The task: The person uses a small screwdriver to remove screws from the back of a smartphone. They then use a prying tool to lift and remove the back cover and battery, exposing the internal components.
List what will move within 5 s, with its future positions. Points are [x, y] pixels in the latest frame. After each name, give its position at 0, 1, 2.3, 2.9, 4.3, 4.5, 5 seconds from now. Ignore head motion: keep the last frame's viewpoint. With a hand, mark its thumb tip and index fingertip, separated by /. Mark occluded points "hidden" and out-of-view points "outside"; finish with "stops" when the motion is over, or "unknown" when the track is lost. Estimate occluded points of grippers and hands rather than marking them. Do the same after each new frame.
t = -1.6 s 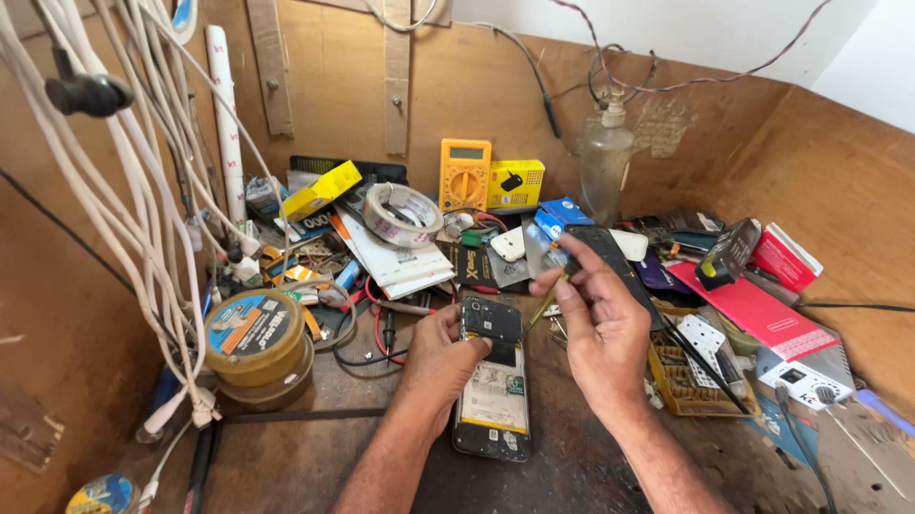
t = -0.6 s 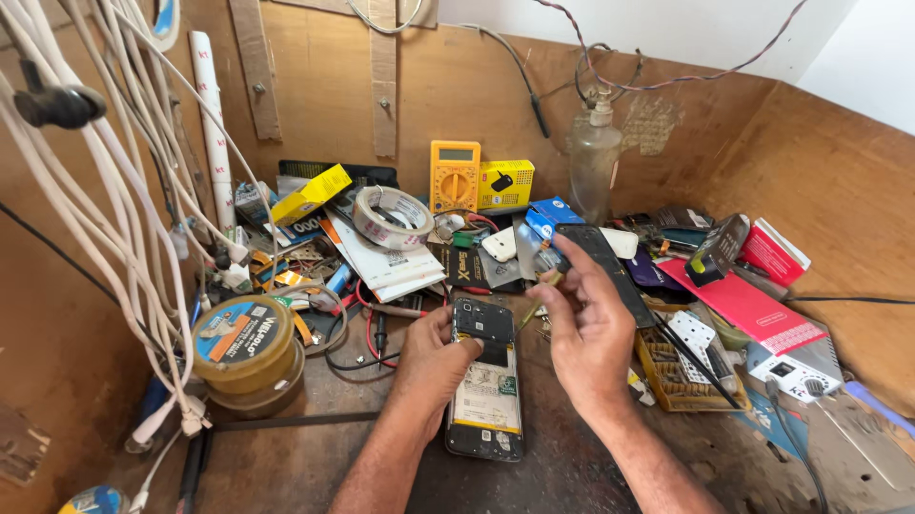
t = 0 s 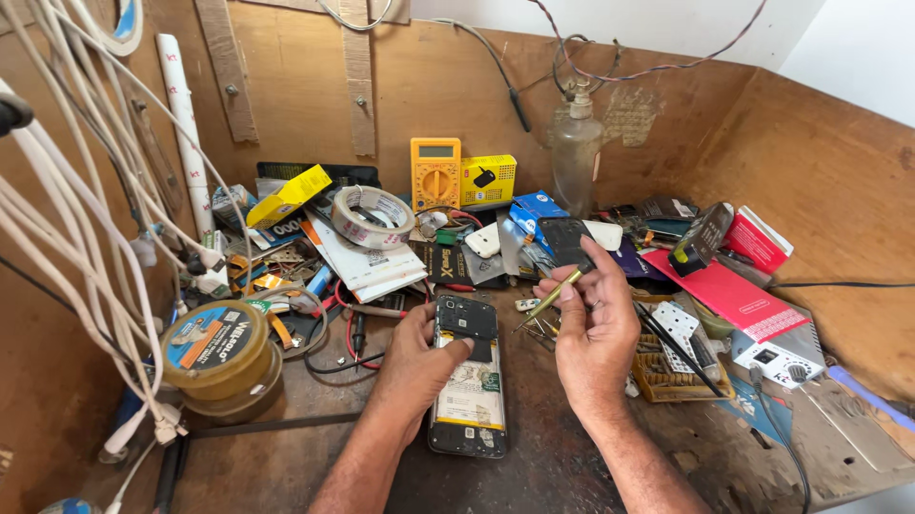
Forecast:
opened smartphone with exposed battery: [467, 376] [497, 400] [497, 400] [488, 372] [466, 341] [467, 339] [469, 346]
small yellow-green screwdriver: [558, 291] [571, 289] [648, 285] [563, 299] [537, 308] [510, 306] [505, 326]
small black motherboard cover plate: [466, 323] [512, 327] hidden [484, 331] [464, 291] stops
left hand: [468, 344]/[456, 310] [525, 337]/[514, 301] [521, 274]/[523, 260] [510, 378]/[446, 333] [469, 317]/[467, 298] [469, 317]/[461, 279] [470, 320]/[462, 270]
right hand: [566, 287]/[584, 242] [579, 281]/[602, 245] [668, 279]/[717, 259] [545, 305]/[570, 263] [549, 322]/[539, 314] [518, 313]/[513, 314] [495, 325]/[489, 306]

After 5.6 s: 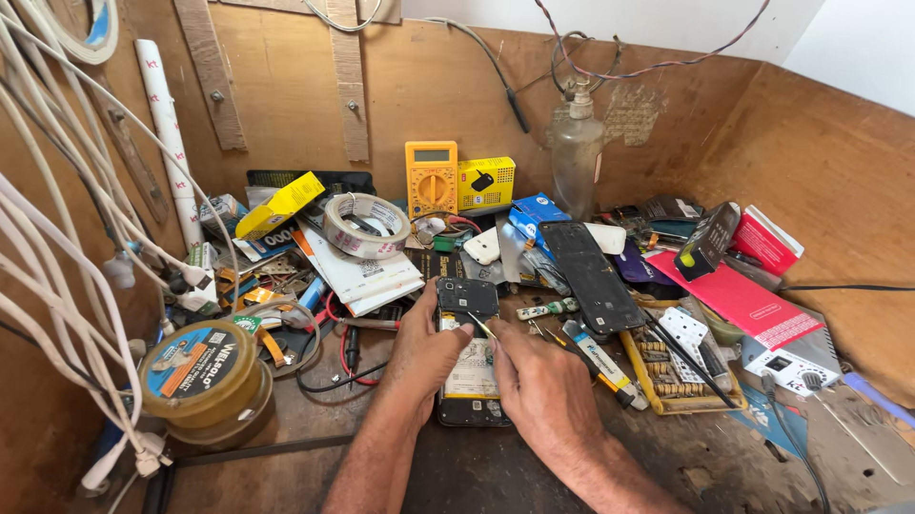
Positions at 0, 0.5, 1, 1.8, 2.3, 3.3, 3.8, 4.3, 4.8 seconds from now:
opened smartphone with exposed battery: [469, 357] [468, 356] [468, 357] hidden hidden [451, 358] [449, 360] [452, 361] [461, 364]
small yellow-green screwdriver: [486, 330] [486, 329] [549, 313] [574, 305] [576, 305] [559, 313] [564, 319] [577, 288] [549, 268]
left hand: [471, 330]/[468, 283] [467, 329]/[465, 281] [470, 330]/[460, 304] [496, 331]/[509, 322] [490, 334]/[507, 314] [454, 336]/[451, 290] [450, 333]/[449, 295] [449, 336]/[439, 279] [457, 340]/[446, 282]
right hand: [497, 349]/[494, 326] [495, 350]/[496, 326] [547, 312]/[550, 305] [572, 297]/[577, 295] [573, 298]/[580, 295] [555, 313]/[566, 308] [548, 317]/[551, 304] [573, 290]/[571, 277] [549, 268]/[568, 243]

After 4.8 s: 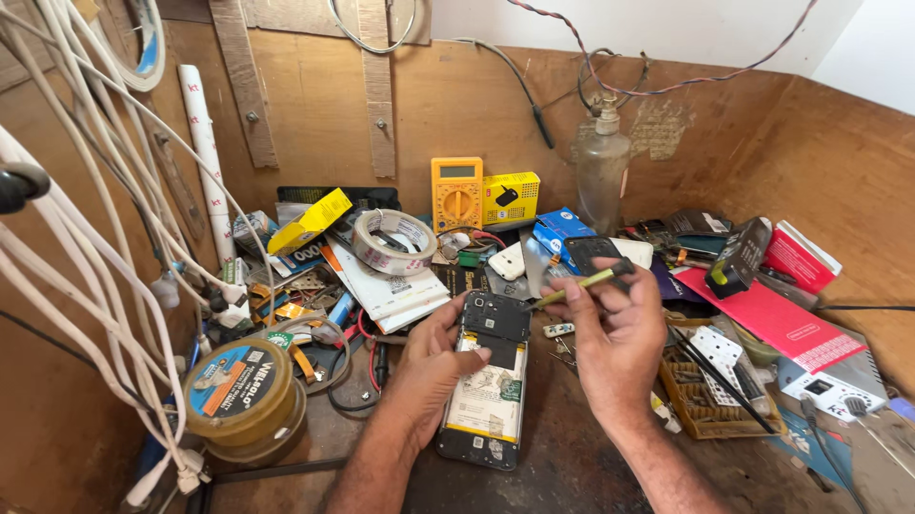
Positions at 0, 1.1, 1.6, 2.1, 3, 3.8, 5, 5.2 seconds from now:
small yellow-green screwdriver: [579, 284] [532, 272] [522, 272] [516, 274] [516, 280] [513, 271] stops
left hand: [484, 356]/[471, 296] [483, 359]/[472, 296] [484, 356]/[475, 296] [486, 358]/[484, 300] [485, 361]/[492, 302] [481, 364]/[483, 306] stops
right hand: [579, 284]/[598, 259] [526, 277]/[560, 223] [507, 281]/[540, 225] [498, 286]/[526, 230] [515, 274]/[532, 227] [519, 264]/[526, 221] [508, 261]/[523, 222] [516, 266]/[524, 220]

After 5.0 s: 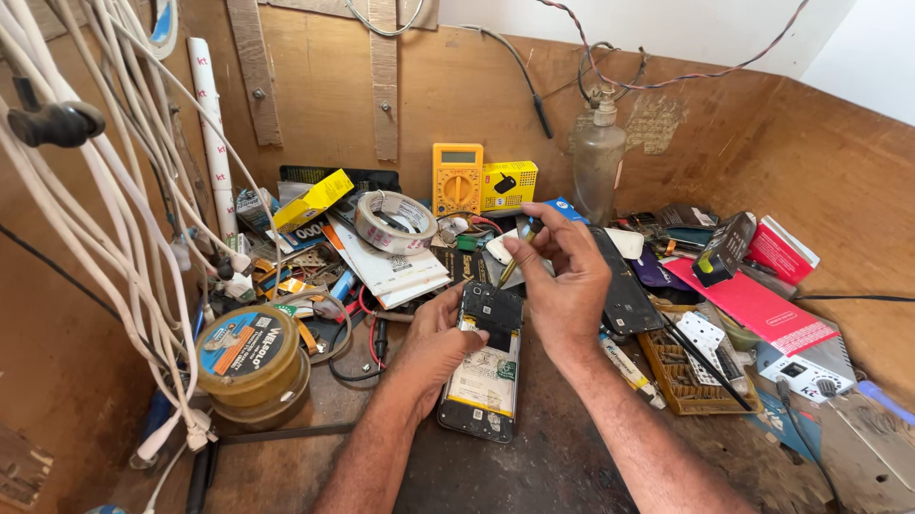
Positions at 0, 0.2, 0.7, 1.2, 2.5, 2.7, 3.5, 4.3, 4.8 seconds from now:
small yellow-green screwdriver: [515, 257] [518, 251] [513, 257] [539, 252] [575, 294] [575, 297] [575, 297] [525, 337] [516, 345]
left hand: [484, 339]/[486, 287] [485, 341]/[484, 286] [484, 339]/[492, 287] [485, 339]/[484, 285] [485, 336]/[470, 287] [485, 336]/[470, 286] [472, 315]/[480, 290] [473, 322]/[482, 286] [475, 324]/[489, 292]
right hand: [511, 242]/[527, 206] [518, 247]/[528, 203] [509, 243]/[525, 205] [538, 255]/[569, 199] [569, 285]/[571, 285] [571, 284]/[575, 286] [568, 293]/[565, 288] [516, 338]/[513, 329] [510, 352]/[507, 337]

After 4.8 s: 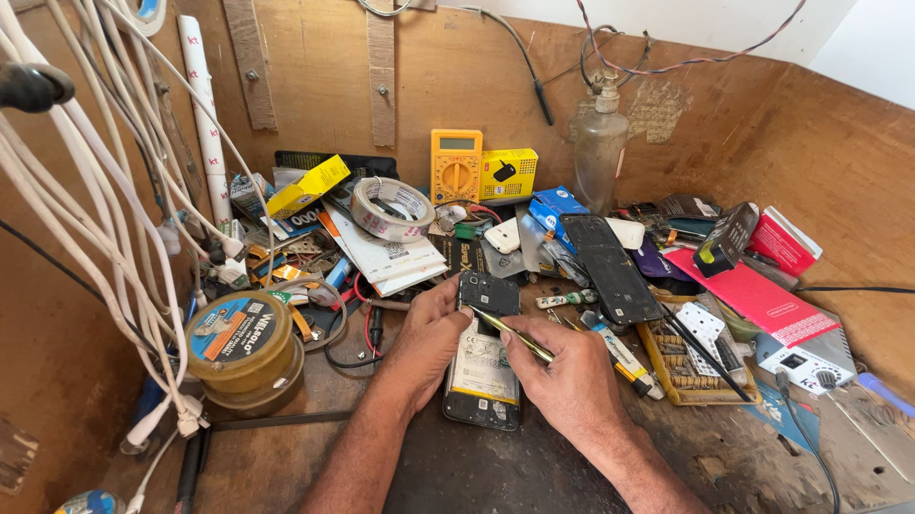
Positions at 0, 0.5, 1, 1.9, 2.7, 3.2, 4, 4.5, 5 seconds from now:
opened smartphone with exposed battery: [483, 354] [486, 354] [485, 355] [487, 354] [487, 355] [489, 349] [492, 319] [497, 314] [505, 307]
small yellow-green screwdriver: [515, 336] [513, 336] [524, 330] [545, 283] [678, 256] [687, 260] [533, 312] [534, 309] [528, 305]
small black motherboard cover plate: [489, 297] [490, 296] [502, 296] [525, 276] [637, 258] [616, 275] stops
left hand: [473, 314]/[488, 281] [475, 314]/[489, 278] [473, 316]/[470, 271] [474, 314]/[475, 273] [473, 317]/[473, 274] [478, 323]/[463, 267] [494, 351]/[464, 244] [508, 343]/[471, 250] [534, 327]/[477, 248]
right hand: [508, 342]/[505, 327] [508, 340]/[507, 326] [517, 330]/[516, 315] [531, 289]/[537, 287] [657, 256]/[664, 272] [661, 250]/[678, 243] [514, 324]/[505, 319] [518, 320]/[507, 312] [520, 319]/[507, 315]

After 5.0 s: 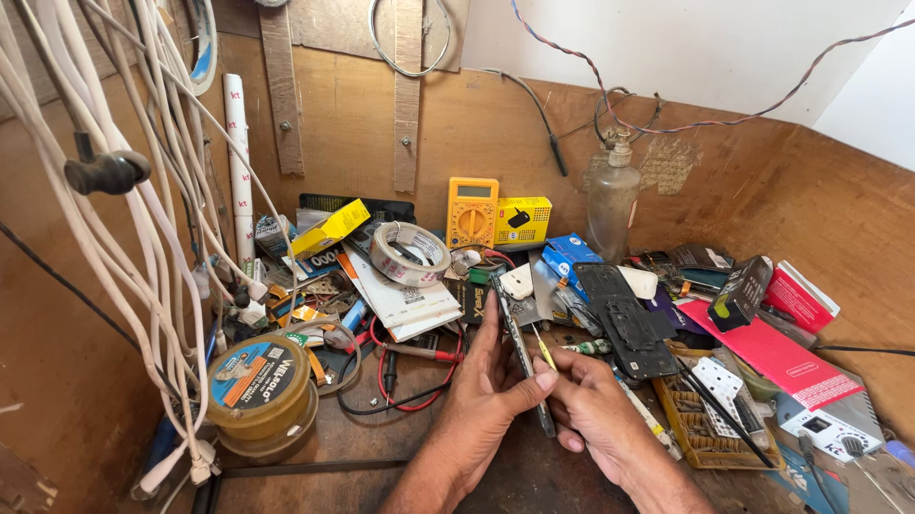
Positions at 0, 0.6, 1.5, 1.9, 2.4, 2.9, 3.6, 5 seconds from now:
opened smartphone with exposed battery: [522, 354] [529, 353] [528, 336] [511, 333] [507, 342] [503, 350] [504, 355] [515, 363]
small yellow-green screwdriver: [545, 353] [540, 349] [550, 327] [567, 330] [573, 341] [565, 343] [568, 338] [573, 316]
left hand: [552, 378]/[496, 295] [562, 379]/[498, 297] [561, 382]/[504, 288] [505, 364]/[483, 302] [498, 358]/[487, 306] [493, 351]/[486, 307] [491, 349]/[488, 314] [503, 359]/[506, 319]
right hand: [537, 366]/[523, 360] [545, 371]/[527, 362] [542, 339]/[528, 320] [541, 346]/[539, 318] [539, 355]/[537, 330] [536, 357]/[532, 336] [544, 351]/[533, 335] [553, 326]/[541, 329]

